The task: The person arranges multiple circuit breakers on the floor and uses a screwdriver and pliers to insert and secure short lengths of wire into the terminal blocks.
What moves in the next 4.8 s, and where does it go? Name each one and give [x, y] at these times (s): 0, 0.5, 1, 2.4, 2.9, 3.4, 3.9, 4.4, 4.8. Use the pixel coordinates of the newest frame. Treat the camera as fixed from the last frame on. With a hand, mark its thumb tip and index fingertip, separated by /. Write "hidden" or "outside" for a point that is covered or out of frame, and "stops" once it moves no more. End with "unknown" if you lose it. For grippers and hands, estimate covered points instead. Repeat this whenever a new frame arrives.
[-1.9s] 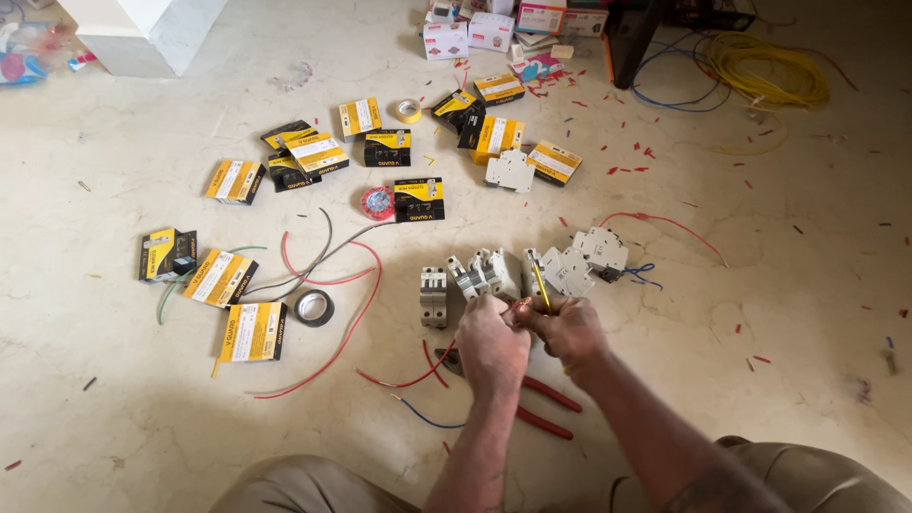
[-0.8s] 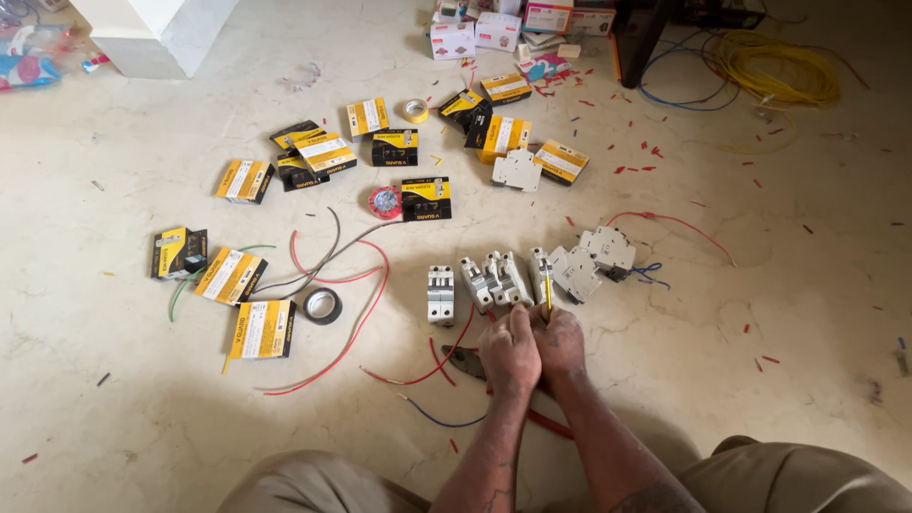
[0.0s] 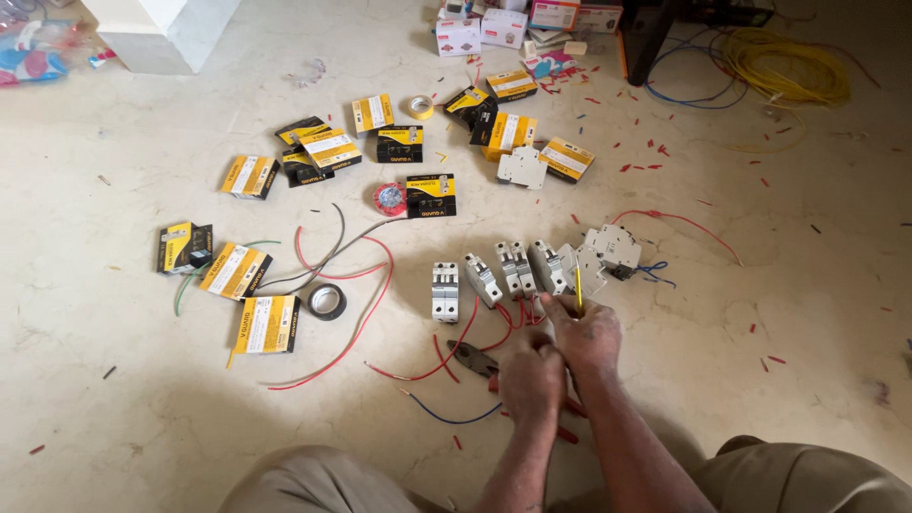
yellow screwdriver: [579, 289] [567, 282] [590, 283] [569, 286] [542, 315] [581, 285] [562, 286] [566, 300] [545, 307]
short red wire: [529, 313] [530, 305] [531, 308] [542, 321] stops
left hand: [540, 340]/[534, 335] [543, 317]/[546, 306] [546, 311]/[549, 308] [530, 328]/[540, 314] [531, 324]/[540, 317] [539, 327]/[550, 316] stops
right hand: [546, 300]/[560, 302] [540, 301]/[549, 304] [581, 309]/[582, 291] [558, 312]/[565, 321] [558, 318]/[560, 316] [566, 310]/[582, 312] [557, 310]/[570, 320] [570, 314]/[561, 298] [560, 317]/[568, 316]

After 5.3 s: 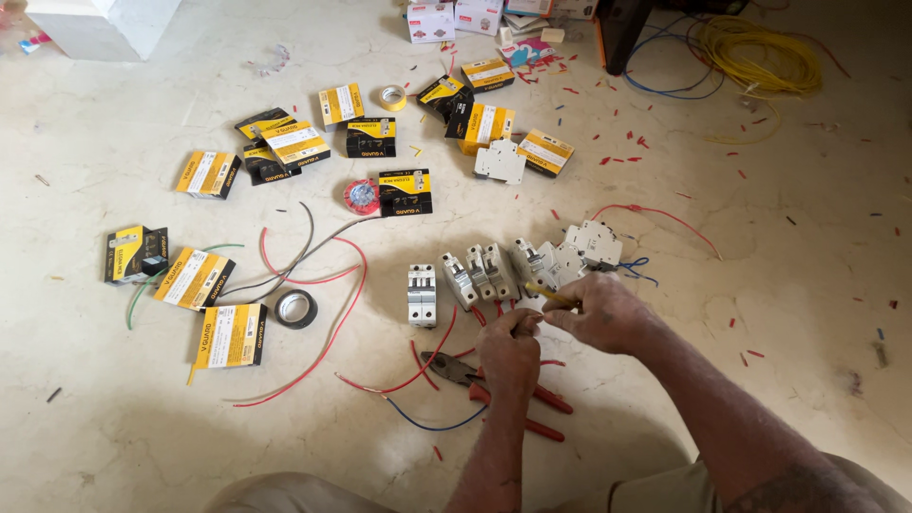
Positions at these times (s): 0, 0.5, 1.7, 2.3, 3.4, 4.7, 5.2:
yellow screwdriver: [550, 295] [535, 297] [555, 287] hidden [539, 255] stops
short red wire: [530, 319] [532, 318] [530, 317] [531, 311] [526, 304] [521, 304] [519, 303]
right hand: [550, 317]/[552, 311] [551, 309]/[563, 312] [545, 312]/[545, 313] [552, 298]/[559, 294] [530, 272]/[529, 243] [530, 273]/[534, 260] [531, 276]/[538, 269]

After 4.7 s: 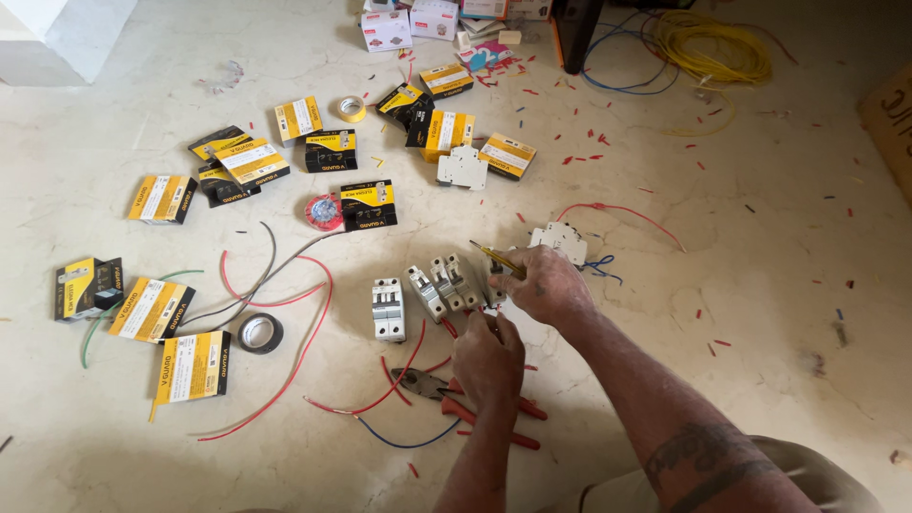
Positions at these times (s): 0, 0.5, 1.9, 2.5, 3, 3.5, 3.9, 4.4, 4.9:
yellow screwdriver: [499, 258] [498, 259] [529, 261] [541, 265] [514, 289] hidden hidden hidden hidden
left hand: [501, 317]/[495, 332] [497, 320]/[496, 334] [510, 302]/[488, 316] [511, 295]/[488, 312] [512, 297]/[492, 312] [513, 305]/[494, 311] [508, 299]/[495, 315] stops
right hand: [493, 282]/[497, 268] [494, 285]/[502, 276] [521, 279]/[514, 244] [528, 275]/[541, 260] [517, 277]/[539, 273] [503, 283]/[501, 275] [507, 275]/[506, 271] [527, 280]/[533, 278] [505, 282]/[499, 270]

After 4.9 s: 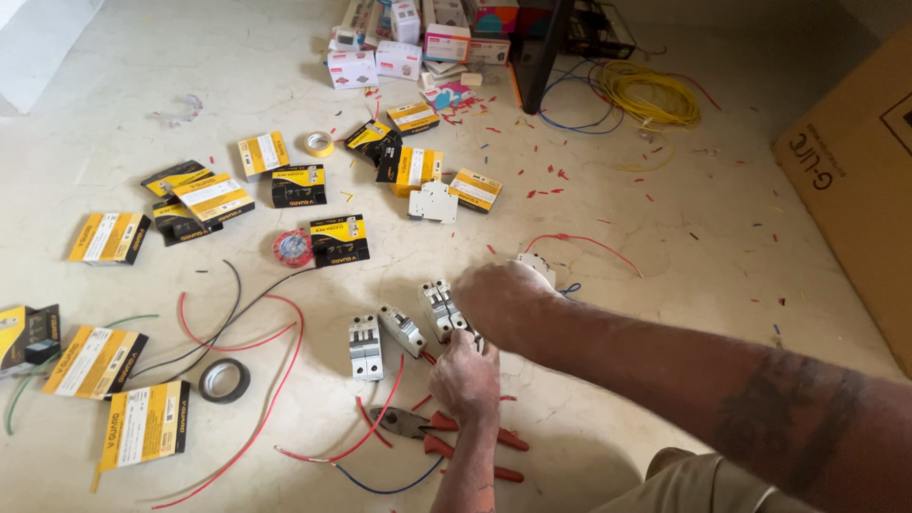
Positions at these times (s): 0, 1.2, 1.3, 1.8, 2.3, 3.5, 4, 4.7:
right hand: [483, 318]/[477, 307] [518, 323]/[527, 322] [511, 317]/[521, 318] [509, 324]/[512, 324] [506, 316]/[508, 309] [531, 325]/[529, 316] [510, 325]/[513, 316] [508, 318]/[513, 310]

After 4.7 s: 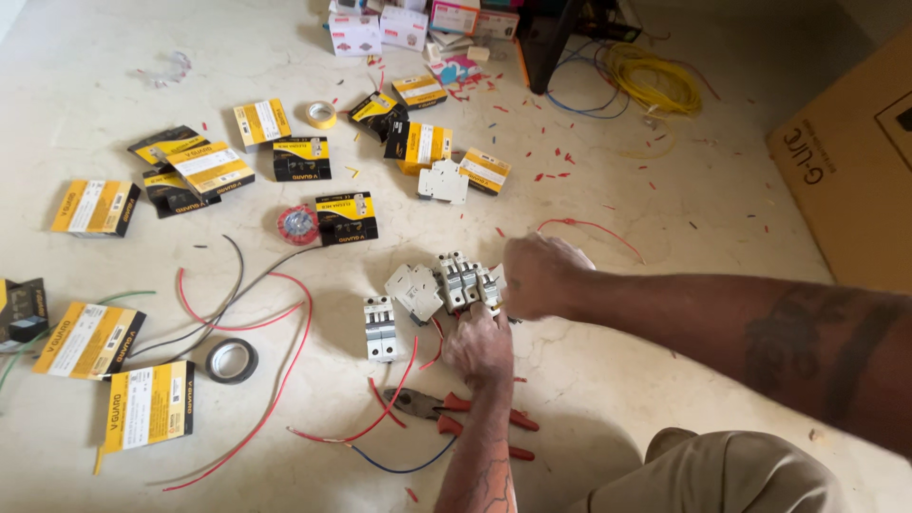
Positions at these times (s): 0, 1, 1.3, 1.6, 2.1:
right hand: [525, 300]/[529, 292] [558, 294]/[550, 283] [542, 307]/[542, 304] [524, 303]/[521, 294] [544, 317]/[545, 311]

